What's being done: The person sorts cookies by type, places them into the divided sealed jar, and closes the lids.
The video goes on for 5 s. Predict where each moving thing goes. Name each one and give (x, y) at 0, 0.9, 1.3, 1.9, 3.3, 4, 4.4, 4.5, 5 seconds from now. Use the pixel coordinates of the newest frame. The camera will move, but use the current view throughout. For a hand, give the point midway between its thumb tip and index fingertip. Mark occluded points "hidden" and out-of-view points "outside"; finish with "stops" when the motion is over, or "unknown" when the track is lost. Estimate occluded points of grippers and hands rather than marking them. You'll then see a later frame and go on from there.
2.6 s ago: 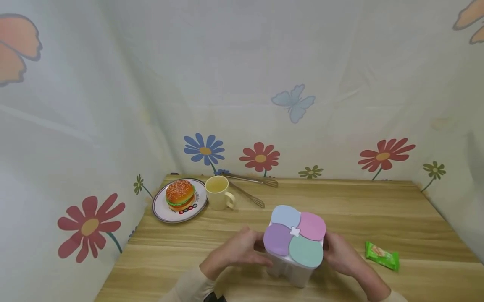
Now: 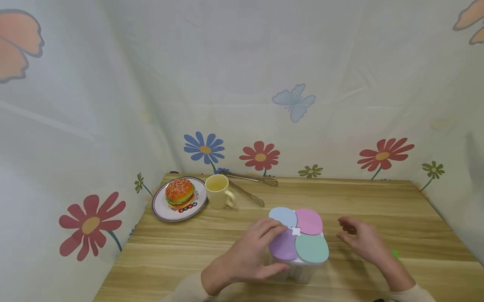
green cookie packet: (392, 254) (392, 254) (371, 248) (377, 258) (356, 237) (349, 237) (346, 241) (343, 243) (337, 244)
left hand: (283, 245) (306, 256) (307, 254) (307, 255) (305, 243) (304, 236) (302, 233) (300, 232) (298, 228)
right hand: (330, 225) (353, 233) (355, 240) (359, 245) (342, 220) (336, 220) (331, 221) (329, 221) (322, 222)

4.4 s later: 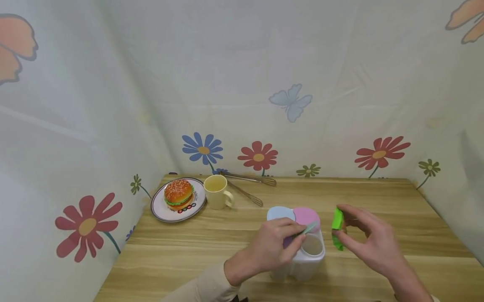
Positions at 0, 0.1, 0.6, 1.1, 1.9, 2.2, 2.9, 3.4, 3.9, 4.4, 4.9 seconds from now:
green cookie packet: (338, 229) (335, 229) (327, 229) (319, 231) (315, 237) (313, 239) (310, 243) (309, 244) hidden hidden hidden
left hand: (300, 231) (298, 230) (296, 226) (296, 224) (296, 223) (296, 223) (296, 223) (296, 224) (299, 226) (301, 232) (304, 240)
right hand: (329, 219) (326, 219) (320, 220) (314, 223) (308, 232) (305, 235) (306, 246) (305, 252) (306, 255) (309, 250) (312, 247)

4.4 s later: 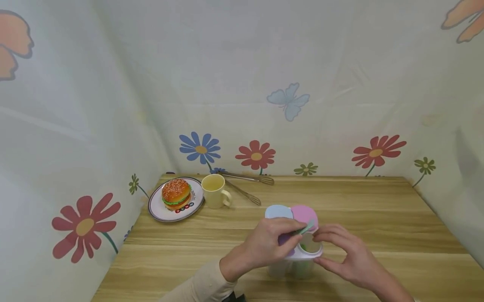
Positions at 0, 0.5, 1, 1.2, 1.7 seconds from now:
left hand: (298, 230) (302, 238) (305, 246) (306, 248) unknown

